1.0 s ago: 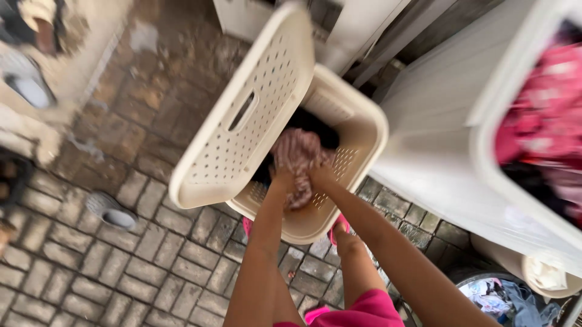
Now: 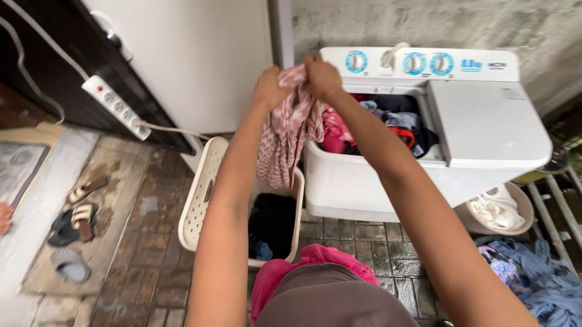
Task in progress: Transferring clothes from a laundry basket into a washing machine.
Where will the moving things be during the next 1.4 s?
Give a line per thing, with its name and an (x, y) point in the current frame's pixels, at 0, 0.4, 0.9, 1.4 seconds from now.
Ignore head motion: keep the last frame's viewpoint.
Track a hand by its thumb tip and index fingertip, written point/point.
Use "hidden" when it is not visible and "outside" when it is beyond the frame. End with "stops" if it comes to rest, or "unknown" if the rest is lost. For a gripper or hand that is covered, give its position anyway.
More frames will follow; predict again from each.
pink and white patterned garment: (286, 132) (375, 89) (378, 131) (387, 119)
left hand: (291, 91)/(280, 77) (394, 41)/(390, 21) (358, 119)/(351, 91) (328, 158)/(317, 128)
right hand: (308, 86)/(308, 62) (423, 33)/(432, 11) (376, 111)/(372, 100) (342, 141)/(328, 123)

